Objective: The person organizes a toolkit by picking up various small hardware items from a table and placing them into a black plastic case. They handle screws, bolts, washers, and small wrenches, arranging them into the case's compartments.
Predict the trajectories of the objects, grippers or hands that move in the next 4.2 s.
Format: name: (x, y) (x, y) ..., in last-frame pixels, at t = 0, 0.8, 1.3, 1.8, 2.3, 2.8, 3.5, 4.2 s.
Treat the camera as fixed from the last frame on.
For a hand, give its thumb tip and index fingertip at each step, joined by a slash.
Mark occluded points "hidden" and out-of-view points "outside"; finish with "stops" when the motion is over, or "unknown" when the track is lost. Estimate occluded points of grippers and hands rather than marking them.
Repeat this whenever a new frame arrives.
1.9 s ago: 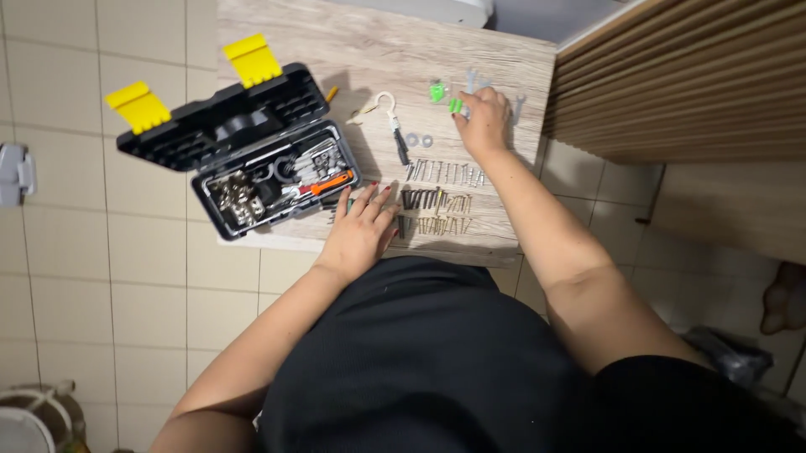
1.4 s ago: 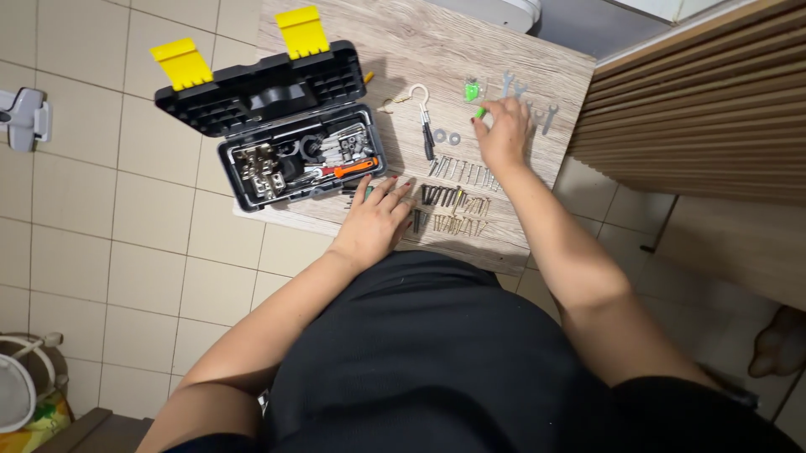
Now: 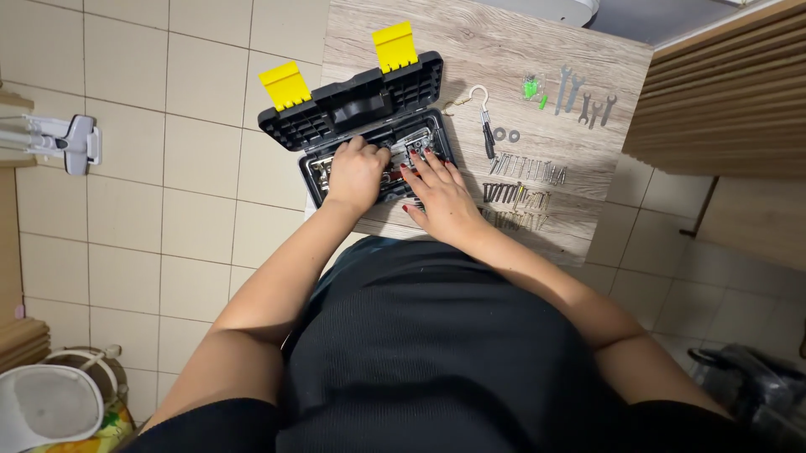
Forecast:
green wall plug: (544, 101) (544, 101) (544, 101) (539, 105) (537, 109) (424, 185) (383, 189) hidden
left hand: (378, 166)/(380, 162) (381, 168)/(388, 156) (454, 205)/(464, 181) (462, 223)/(473, 207) (451, 226)/(458, 212) (419, 208)/(417, 191) (366, 196)/(367, 191) (368, 173)/(373, 170)
right hand: (407, 209)/(404, 168) (408, 209)/(411, 168) (525, 138)/(534, 114) (540, 114)/(550, 99) (543, 117)/(547, 105) (431, 193)/(423, 182) (397, 208)/(392, 187) (421, 215)/(419, 199)

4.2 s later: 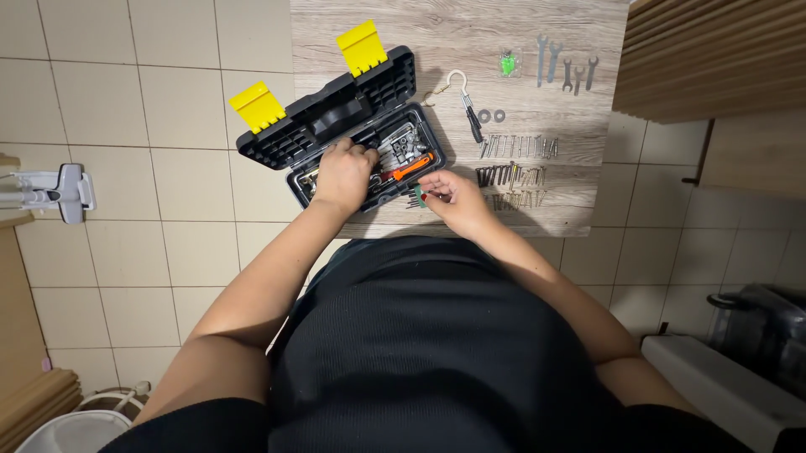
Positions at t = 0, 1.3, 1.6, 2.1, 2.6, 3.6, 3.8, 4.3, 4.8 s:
small clear bag of green pieces: (509, 63) (509, 63) (509, 63) (495, 65) (412, 174) (341, 157) (340, 152) (341, 152) (359, 151)
left hand: (365, 166)/(370, 163) (363, 167)/(366, 161) (379, 188)/(380, 179) (390, 203)/(389, 197) (396, 176)/(393, 158) (317, 186)/(311, 179) (312, 190)/(307, 183) (318, 183)/(318, 163) (332, 179)/(323, 165)
right hand: (425, 199)/(420, 184) (471, 139)/(468, 126) (504, 66)/(517, 55) (499, 62)/(505, 58) (414, 173)/(407, 165) (342, 162)/(327, 153) (331, 160)/(319, 146) (335, 161)/(324, 156) (350, 179)/(341, 166)

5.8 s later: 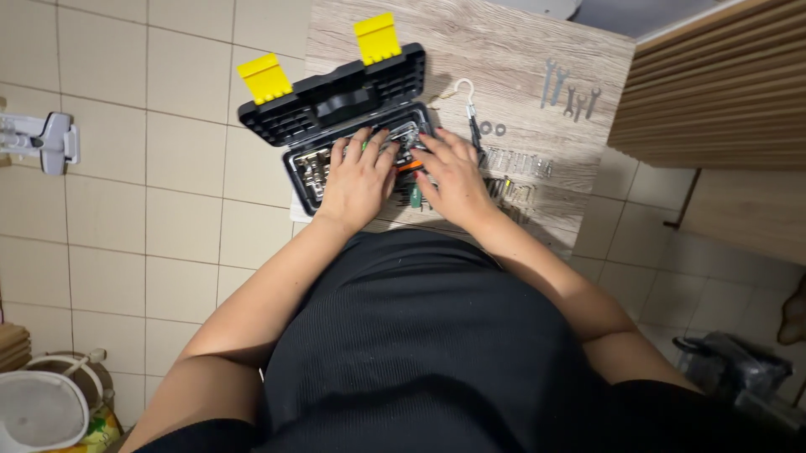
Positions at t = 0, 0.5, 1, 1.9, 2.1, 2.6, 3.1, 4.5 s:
left hand: (392, 172)/(393, 143) (465, 201)/(476, 170) (433, 193)/(435, 156) (408, 206)/(405, 171) (407, 207)/(406, 170) (346, 188)/(329, 156) (364, 214)/(357, 183) (351, 222)/(348, 189)
right hand: (421, 176)/(415, 152) (521, 191)/(524, 174) (520, 188)/(523, 172) (488, 150)/(500, 146) (488, 149)/(500, 147) (483, 156)/(488, 149) (394, 167)/(395, 160) (411, 153)/(411, 139)

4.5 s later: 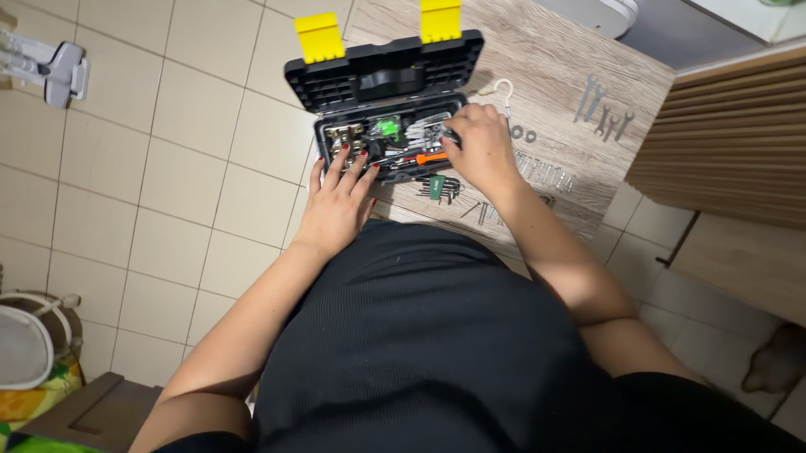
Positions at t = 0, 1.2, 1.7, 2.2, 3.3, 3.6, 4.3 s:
thin black screwdriver: (508, 121) (511, 130) (502, 135) (412, 148) hidden hidden hidden
left hand: (371, 202)/(375, 167) (491, 196)/(509, 160) (446, 175)/(452, 133) (375, 177)/(367, 136) (354, 190)/(346, 150) (355, 189)/(349, 152) (413, 183)/(417, 142)
right hand: (445, 140)/(447, 126) (530, 145)/(536, 145) (531, 154)/(534, 153) (442, 164)/(447, 160) (423, 152)/(419, 150) (418, 156)/(417, 155) (465, 150)/(468, 137)

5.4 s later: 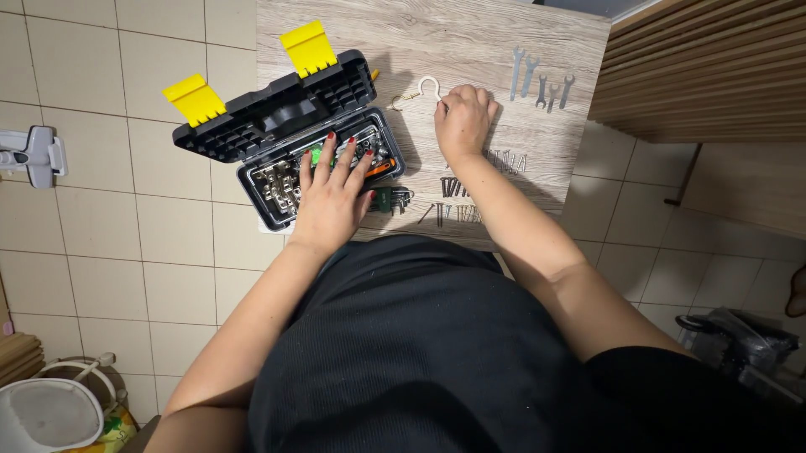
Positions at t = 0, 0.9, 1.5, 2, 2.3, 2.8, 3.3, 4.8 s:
white screw hook: (431, 87) (316, 183) (309, 189) hidden hidden hidden hidden (320, 186)
small cream screw hook: (408, 96) (408, 96) (408, 96) (408, 96) (408, 96) (414, 103) (411, 102) (317, 180)
left hand: (370, 196)/(368, 154) (249, 217)/(225, 184) (245, 236)/(221, 203) (283, 231)/(267, 193) (319, 214)/(310, 176) (352, 205)/(347, 165) (353, 204)/(348, 165) (219, 237)/(194, 209)
right hand: (439, 106)/(442, 106) (312, 189)/(309, 184) (301, 196)/(296, 192) (309, 192)/(302, 178) (375, 146)/(370, 136) (419, 115)/(416, 98) (416, 108)/(414, 103) (298, 192)/(294, 188)

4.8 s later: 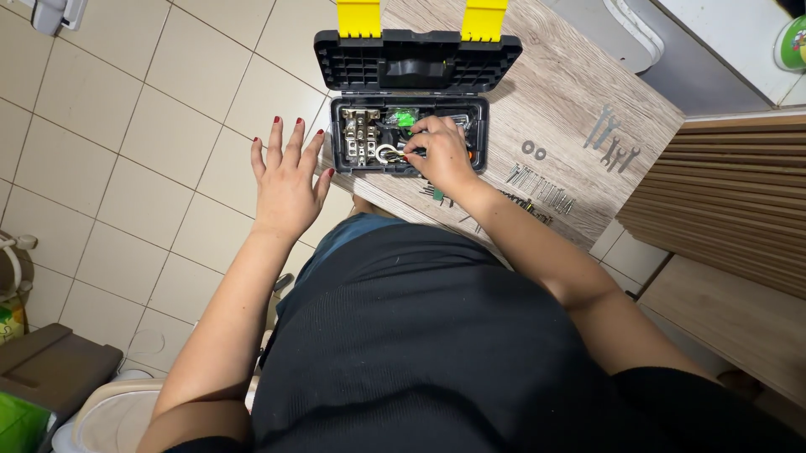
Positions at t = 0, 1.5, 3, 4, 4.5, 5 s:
black toolbox with yellow latches: (413, 101) (413, 101) (413, 101) (421, 113) (496, 118) (514, 99)
small yellow screwdriver: hidden (537, 87) (462, 172) (494, 182) stops
left hand: (329, 172)/(319, 135) (519, 191)/(540, 155) (398, 189)/(402, 149) (355, 167)/(347, 162) (420, 159)/(413, 154) (438, 128)/(437, 117)
right hand: (409, 159)/(409, 154) (540, 118)/(545, 105) (465, 178)/(464, 169) (504, 160)/(502, 150) (563, 175)/(560, 167) (575, 176)/(573, 165)

